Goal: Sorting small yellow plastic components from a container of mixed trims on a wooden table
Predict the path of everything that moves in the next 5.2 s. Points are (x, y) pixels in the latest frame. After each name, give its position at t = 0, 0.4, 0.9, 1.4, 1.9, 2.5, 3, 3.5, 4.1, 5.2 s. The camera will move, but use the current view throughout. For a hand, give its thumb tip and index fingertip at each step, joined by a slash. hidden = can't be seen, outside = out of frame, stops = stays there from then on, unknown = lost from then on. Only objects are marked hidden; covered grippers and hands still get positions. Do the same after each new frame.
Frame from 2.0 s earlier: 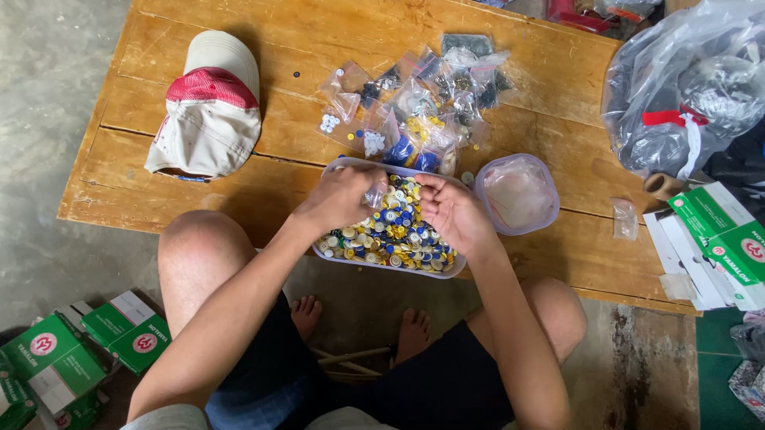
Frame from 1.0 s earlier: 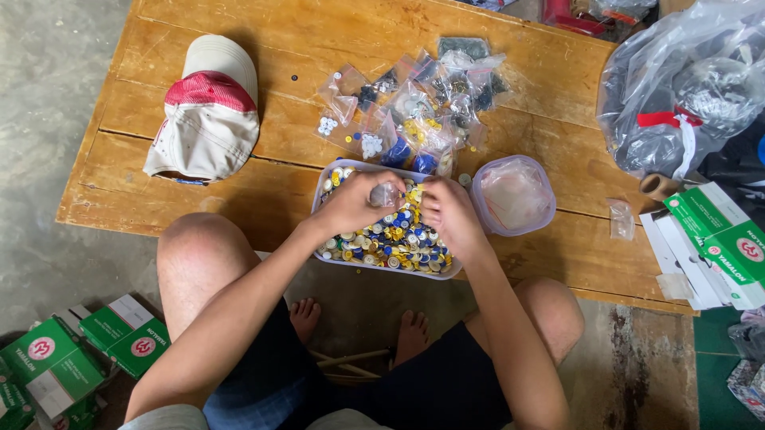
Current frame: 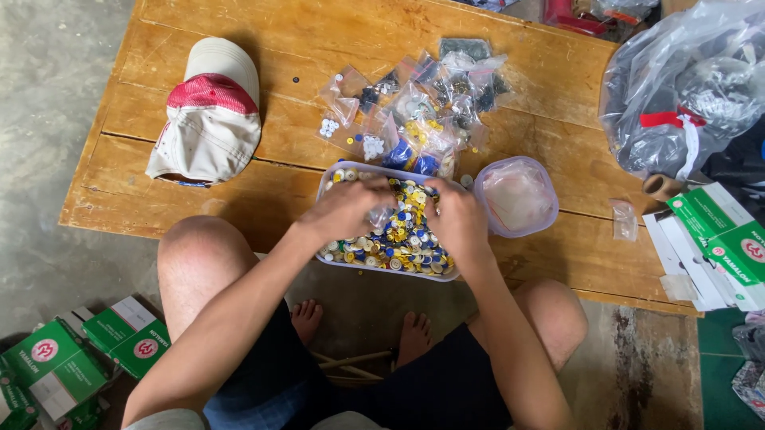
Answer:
small clear plastic bag: (379, 219) (376, 203) (378, 219) (359, 189) (388, 219) (394, 217) (384, 197) (396, 212) (402, 217) (374, 207)
handful of small yellow buttons: hidden hidden hidden hidden hidden (456, 228) (417, 225) (439, 208) hidden hidden
left hand: (367, 224)/(396, 212) (365, 207)/(382, 200) (366, 221)/(388, 214) (347, 190)/(370, 184) (375, 220)/(400, 214) (386, 218)/(398, 218) (406, 207)/(416, 196) (413, 220)/(421, 207) (406, 212)/(416, 206) (360, 212)/(377, 207)
right hand: (429, 204)/(425, 188) (403, 224)/(398, 217) (406, 218)/(405, 213) (410, 221)/(409, 214) (414, 209)/(417, 203) (444, 189)/(433, 185) (426, 187)/(405, 203) (457, 182)/(445, 186) (434, 186)/(411, 184) (391, 218)/(388, 207)

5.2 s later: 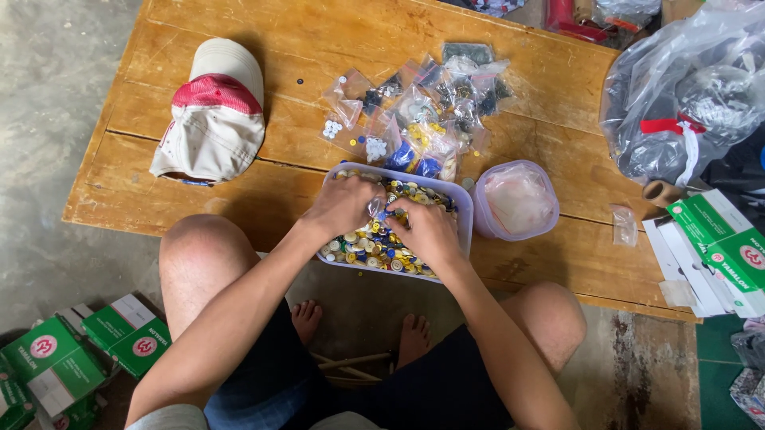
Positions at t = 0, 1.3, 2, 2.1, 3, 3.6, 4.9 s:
left hand: (362, 213)/(380, 208) (378, 221)/(394, 211) (371, 224)/(389, 215) (369, 221)/(387, 214) (367, 225)/(379, 220) (370, 217)/(382, 206) (373, 209)/(377, 207)

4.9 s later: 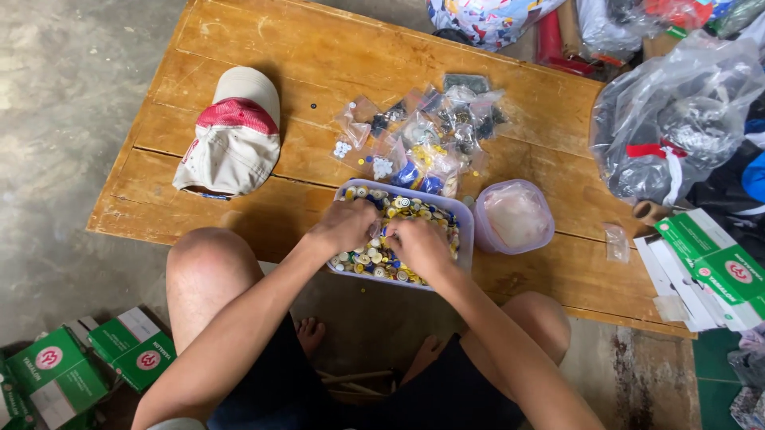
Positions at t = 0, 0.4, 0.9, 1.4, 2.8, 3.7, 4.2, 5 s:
small clear plastic bag: (375, 228) (371, 245) (366, 244) (366, 251) (368, 237) stops
handful of small yellow buttons: hidden hidden hidden hidden (389, 234) (395, 242) stops
left hand: (368, 237)/(372, 234) (369, 254)/(386, 246) (365, 246)/(380, 240) (352, 255)/(380, 250) (365, 247)/(382, 239) (365, 242)/(383, 232) (382, 245)/(391, 239) (370, 246)/(389, 236)
right hand: (389, 243)/(387, 241) (404, 225)/(404, 225) (403, 223)/(383, 222) (404, 243)/(400, 240) (393, 241)/(389, 238) (405, 228)/(394, 227) (392, 224)/(380, 230) (389, 225)/(381, 231)

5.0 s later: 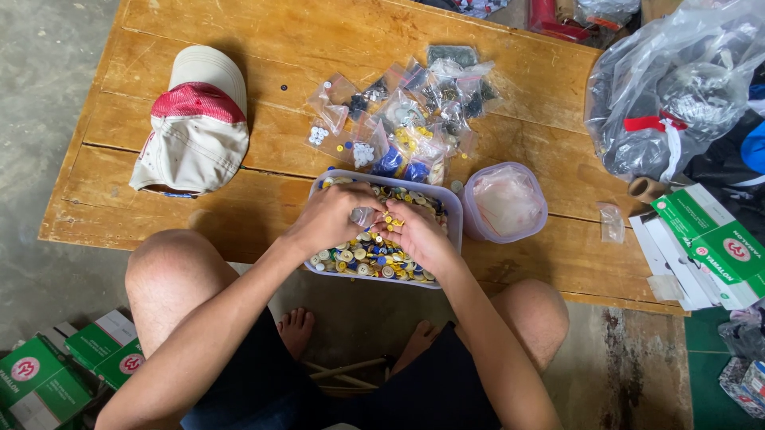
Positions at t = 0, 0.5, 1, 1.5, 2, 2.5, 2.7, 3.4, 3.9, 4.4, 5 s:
small clear plastic bag: (362, 216) (363, 215) (366, 219) (364, 214) (351, 205) (367, 236) (371, 237) (359, 228) (361, 228) (361, 226) (350, 218)
handful of small yellow buttons: (393, 222) (403, 216) (393, 226) (392, 221) (419, 220) hidden hidden hidden hidden hidden hidden
left hand: (365, 223)/(384, 213) (372, 216)/(381, 213) (380, 218)/(390, 214) (374, 219)/(379, 212) (357, 215)/(370, 203) (360, 241)/(381, 232) (363, 239)/(382, 234) (349, 232)/(368, 224) (346, 224)/(372, 222) (348, 228)/(365, 225) (343, 227)/(358, 221)
right hand: (385, 201)/(377, 207) (388, 219)/(381, 208) (388, 209)/(375, 202) (390, 202)/(378, 203) (412, 202)/(392, 196) (413, 198)/(392, 186) (418, 199)/(398, 181) (379, 236)/(376, 227) (377, 235)/(373, 229) (370, 235)/(369, 230) (368, 234)/(367, 228)

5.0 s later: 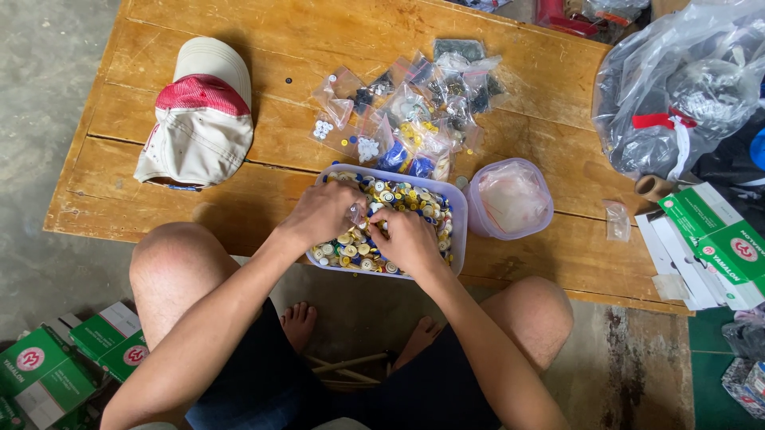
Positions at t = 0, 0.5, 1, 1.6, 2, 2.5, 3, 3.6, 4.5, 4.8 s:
left hand: (348, 222)/(363, 216) (352, 222)/(369, 218) (352, 225)/(358, 222) (353, 231)/(353, 225) (352, 240)/(356, 231) (356, 235)/(357, 225) (371, 214)/(379, 202) (379, 207)/(385, 200) (382, 219)/(387, 198) (386, 214)/(388, 202)
right hand: (373, 229)/(372, 223) (381, 227)/(375, 221) (373, 230)/(371, 224) (369, 236)/(367, 230) (371, 242)/(366, 233) (370, 234)/(365, 228) (384, 203)/(378, 203) (390, 194)/(388, 211) (386, 201)/(383, 214) (388, 202)/(383, 213)

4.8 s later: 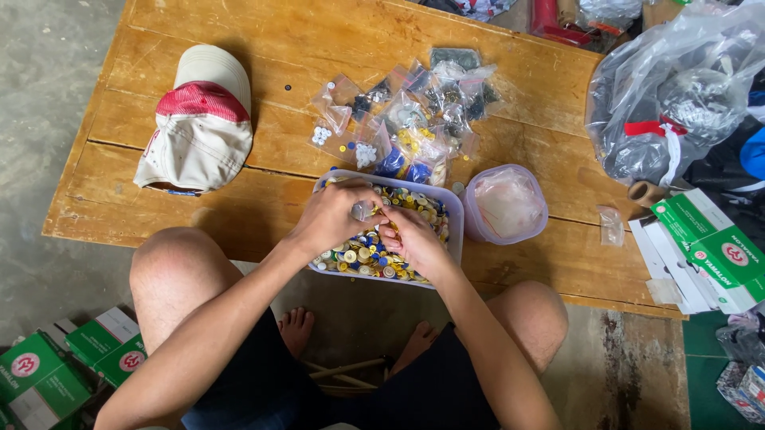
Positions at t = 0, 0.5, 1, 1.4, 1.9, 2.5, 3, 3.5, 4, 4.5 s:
small clear plastic bag: (362, 210) (363, 212) (354, 200) (363, 211) (357, 201) (371, 228) (367, 224) (370, 229) (370, 226) (366, 223)
handful of small yellow buttons: (393, 227) (397, 228) (401, 223) (395, 222) (409, 218) (431, 216) (449, 214) (452, 211) hidden hidden
left hand: (382, 218)/(384, 207) (377, 216)/(384, 209) (382, 204)/(384, 202) (387, 209)/(394, 208) (381, 198)/(388, 185) (366, 227)/(387, 220) (361, 226)/(378, 221) (367, 226)/(391, 213) (365, 229)/(377, 225) (361, 225)/(371, 221)
right hand: (384, 207)/(380, 218) (388, 205)/(377, 215) (396, 200)/(374, 201) (399, 204)/(380, 201) (408, 194)/(389, 184) (447, 185)/(428, 166) (447, 186)/(430, 168) (450, 192)/(436, 155) (462, 173)/(438, 196) (402, 202)/(400, 210)

